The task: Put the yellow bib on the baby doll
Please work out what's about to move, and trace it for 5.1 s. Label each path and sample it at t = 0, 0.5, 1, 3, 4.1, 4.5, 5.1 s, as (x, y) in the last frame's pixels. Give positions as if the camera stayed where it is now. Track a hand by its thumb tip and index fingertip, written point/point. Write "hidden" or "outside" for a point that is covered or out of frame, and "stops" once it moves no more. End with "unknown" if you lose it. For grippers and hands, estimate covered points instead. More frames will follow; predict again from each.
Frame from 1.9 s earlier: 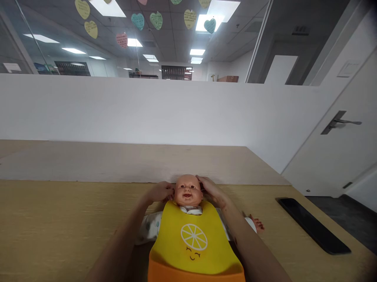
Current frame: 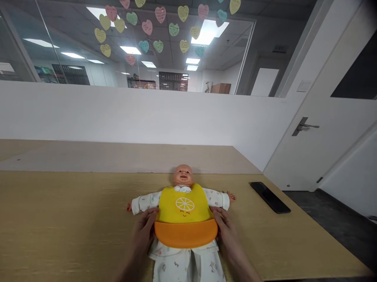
baby doll in white pajamas: (185, 219) (185, 220) (185, 219) outside outside outside outside
yellow bib with orange pocket: (185, 216) (185, 216) (185, 211) outside outside outside outside
right hand: (215, 212)/(211, 210) (221, 210)/(208, 207) (206, 204)/(202, 202) outside outside outside outside

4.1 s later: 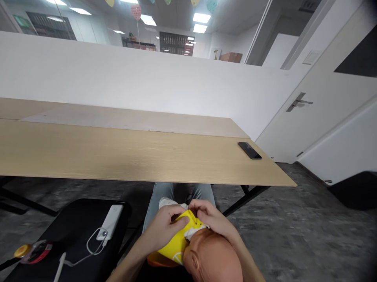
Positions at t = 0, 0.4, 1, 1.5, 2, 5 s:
baby doll in white pajamas: (199, 243) (199, 243) (198, 243) (198, 244) (199, 243) (188, 151)
yellow bib with orange pocket: (176, 241) (176, 241) (174, 242) (171, 243) (175, 246) (188, 161)
left hand: (188, 219)/(184, 228) (188, 220)/(186, 227) (184, 224)/(192, 223) (180, 229)/(191, 216) (179, 236)/(190, 206) unknown
right hand: (193, 214)/(192, 217) (190, 213)/(195, 217) (193, 208)/(193, 215) (197, 202)/(196, 211) (197, 201)/(193, 204) (195, 145)/(195, 146)

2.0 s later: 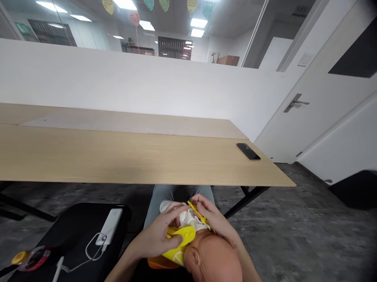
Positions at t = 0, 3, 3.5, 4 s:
baby doll in white pajamas: (199, 244) (187, 152) (187, 153) (187, 145)
yellow bib with orange pocket: (176, 248) (187, 162) (186, 162) (185, 154)
right hand: (196, 203)/(193, 205) (194, 146)/(194, 148) (194, 148)/(195, 149) (206, 124)/(207, 127)

